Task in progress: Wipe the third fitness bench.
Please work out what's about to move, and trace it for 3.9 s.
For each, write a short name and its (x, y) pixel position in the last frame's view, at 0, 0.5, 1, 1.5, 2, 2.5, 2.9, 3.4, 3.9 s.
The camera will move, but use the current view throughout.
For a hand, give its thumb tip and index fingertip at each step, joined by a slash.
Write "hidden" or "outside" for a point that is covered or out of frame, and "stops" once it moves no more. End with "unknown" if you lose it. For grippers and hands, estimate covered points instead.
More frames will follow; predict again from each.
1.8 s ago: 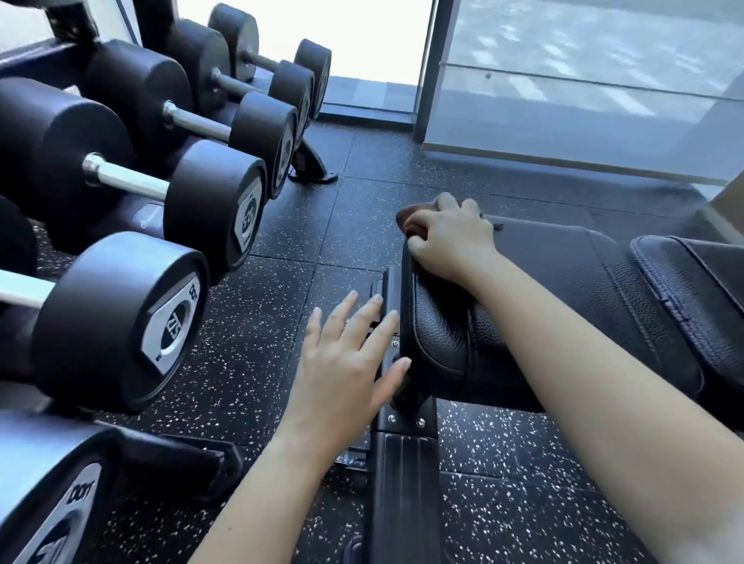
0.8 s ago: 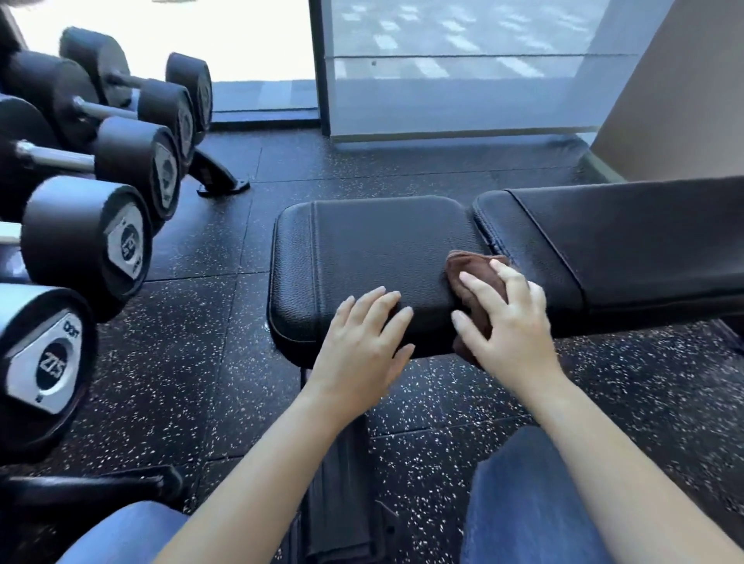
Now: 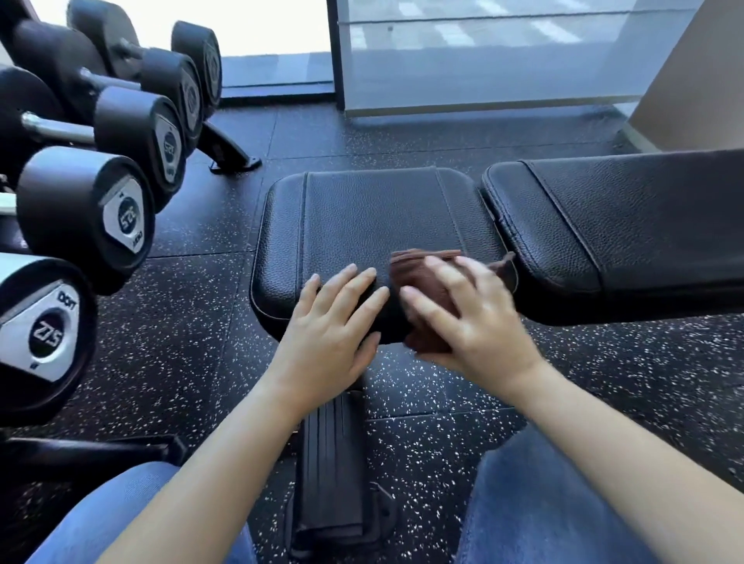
reddish-brown cleaning cloth: (428, 288) (404, 288) (360, 286) (282, 289) (360, 263) (352, 244) (354, 241) (245, 39) hidden
left hand: (373, 326)/(378, 284) (302, 323)/(289, 286) (243, 325)/(241, 290) (229, 322)/(234, 289) (278, 308)/(284, 273) (310, 274)/(308, 238) (319, 276)/(304, 244) (50, 21)/(92, 50) unknown
right hand: (413, 342)/(408, 279) (391, 346)/(381, 279) (351, 343)/(344, 278) (284, 346)/(274, 287) (312, 289)/(319, 249) (339, 263)/(354, 225) (350, 286)/(355, 244) (235, 108)/(249, 29) unknown

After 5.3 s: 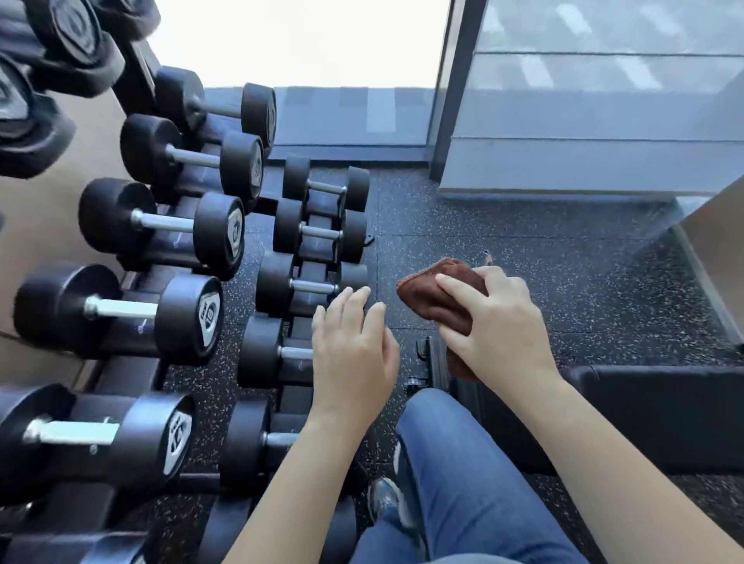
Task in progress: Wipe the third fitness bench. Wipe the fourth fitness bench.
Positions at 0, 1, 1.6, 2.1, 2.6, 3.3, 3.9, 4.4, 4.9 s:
reddish-brown cleaning cloth: (442, 300) (529, 150) (552, 88) (607, 81) (710, 136) (711, 178) (593, 233) (518, 333) (492, 386)
left hand: (380, 328)/(375, 310) (499, 144)/(495, 139) (515, 81)/(517, 84) (570, 72)/(577, 78) (687, 112)/(691, 125) (711, 154)/(717, 173) (638, 228)/(633, 248) (549, 333)/(546, 346) (513, 377)/(515, 394)
right hand: (441, 330)/(443, 282) (521, 170)/(536, 138) (537, 97)/(563, 79) (590, 85)/(626, 73) (693, 134)/(738, 134) (696, 172)/(727, 184) (593, 228)/(598, 240) (521, 329)/(517, 341) (500, 384)/(487, 394)

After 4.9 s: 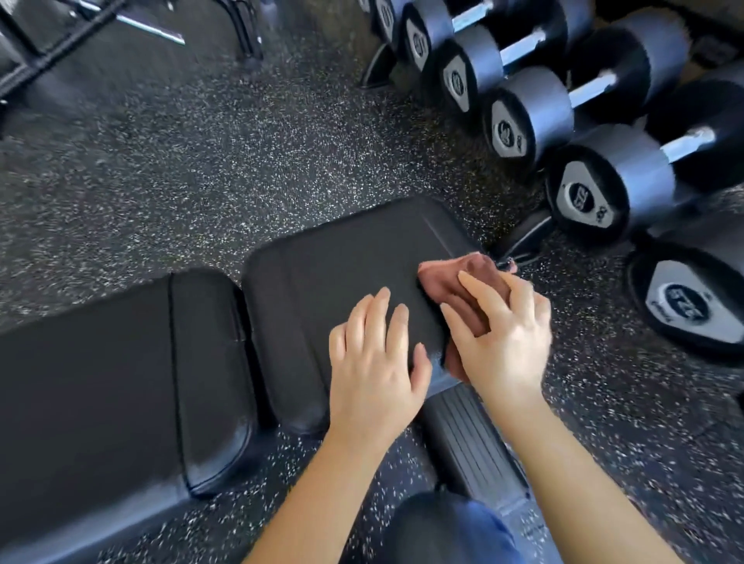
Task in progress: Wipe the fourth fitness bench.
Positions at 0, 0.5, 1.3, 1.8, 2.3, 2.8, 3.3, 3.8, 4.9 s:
reddish-brown cleaning cloth: (458, 293) (462, 238) (482, 236) (473, 238) (512, 285) (514, 293) (492, 304) (484, 279) (466, 341)
left hand: (413, 341)/(396, 312) (417, 338)/(387, 310) (425, 343)/(390, 312) (425, 341)/(388, 308) (427, 342)/(390, 309) (429, 340)/(391, 309) (429, 344)/(393, 313) (415, 344)/(392, 309) (365, 400)/(367, 343)
right hand: (446, 297)/(459, 276) (444, 233)/(439, 211) (469, 236)/(459, 213) (455, 223)/(449, 207) (477, 243)/(452, 260) (505, 287)/(502, 271) (472, 326)/(482, 304) (466, 283)/(485, 247) (444, 340)/(477, 324)

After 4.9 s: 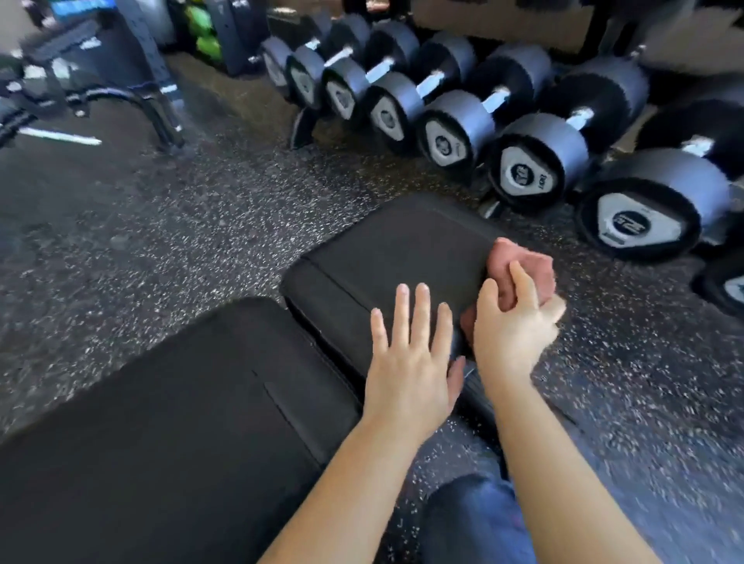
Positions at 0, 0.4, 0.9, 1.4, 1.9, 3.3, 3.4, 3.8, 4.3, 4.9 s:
reddish-brown cleaning cloth: (514, 277) (515, 286) (540, 286) (523, 297) (445, 339) (316, 452) (328, 466) (318, 465) (296, 482) (239, 549)
left hand: (451, 355)/(428, 311) (453, 350)/(431, 307) (452, 349)/(431, 305) (451, 346)/(427, 299) (363, 444)/(333, 403) (274, 539)/(235, 487) (274, 539)/(235, 485) outside/(149, 537) outside/(171, 524) outside
right hand: (496, 281)/(515, 262) (502, 278)/(518, 263) (525, 280)/(540, 267) (496, 303)/(500, 283) (421, 361)/(422, 344) (319, 532)/(303, 423) (342, 536)/(291, 433) (295, 509)/(288, 476) (272, 521)/(261, 494) outside/(207, 553)

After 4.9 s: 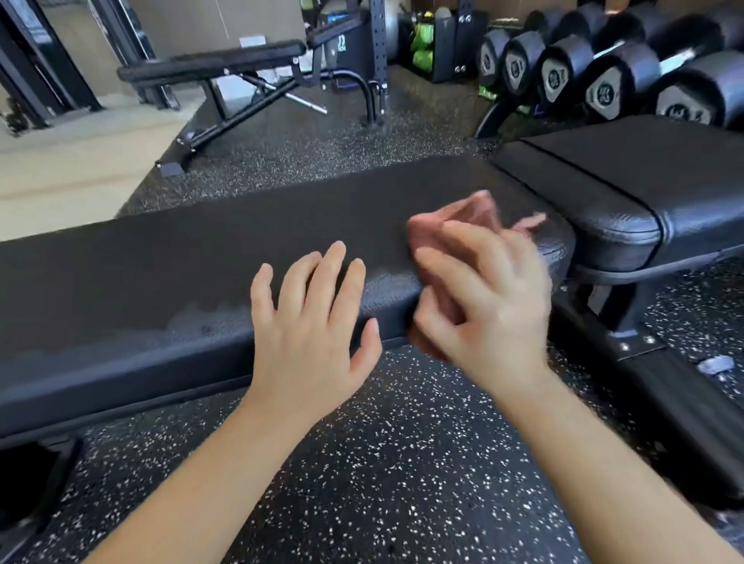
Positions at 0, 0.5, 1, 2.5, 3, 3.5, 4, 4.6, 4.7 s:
reddish-brown cleaning cloth: (451, 250) (466, 249) (432, 262) (233, 289) (187, 318) (156, 331) (3, 358) outside outside
left hand: (360, 311)/(343, 264) (270, 331)/(258, 284) (257, 336)/(242, 287) (176, 368)/(151, 305) (64, 388)/(56, 319) outside outside outside outside
right hand: (430, 269)/(425, 246) (442, 261)/(442, 241) (410, 272)/(409, 252) (211, 315)/(209, 298) (159, 324)/(166, 305) (134, 330)/(148, 307) outside outside outside

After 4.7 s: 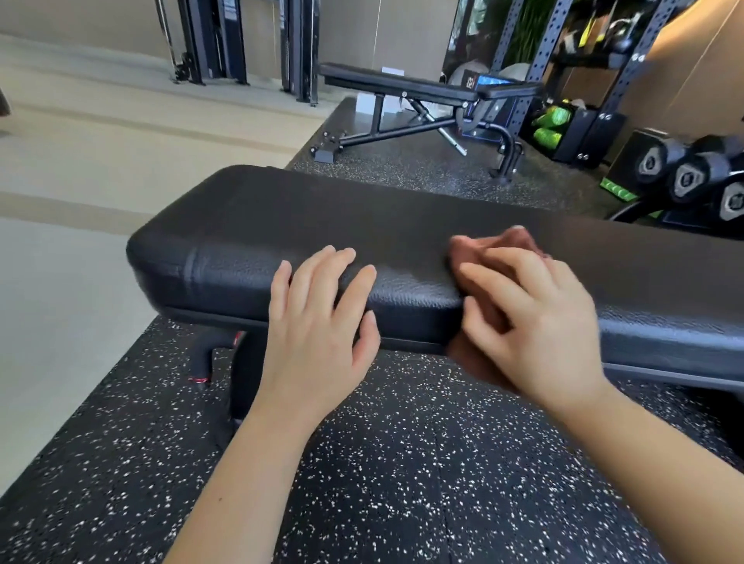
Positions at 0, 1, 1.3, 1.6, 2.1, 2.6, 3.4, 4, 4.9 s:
reddish-brown cleaning cloth: (488, 285) (346, 250) (355, 266) (206, 236) (157, 240) (180, 242) (521, 295) (550, 295) outside
left hand: (360, 304)/(360, 272) (300, 312)/(298, 269) (222, 318)/(209, 280) (162, 319)/(151, 281) (94, 347)/(92, 314) (95, 326)/(101, 290) (441, 297)/(435, 264) (486, 288)/(477, 257) outside
right hand: (471, 284)/(467, 265) (324, 255)/(330, 255) (338, 277)/(338, 256) (189, 249)/(205, 240) (138, 245)/(167, 237) (190, 283)/(179, 251) (508, 288)/(487, 272) (532, 285)/(513, 269) outside

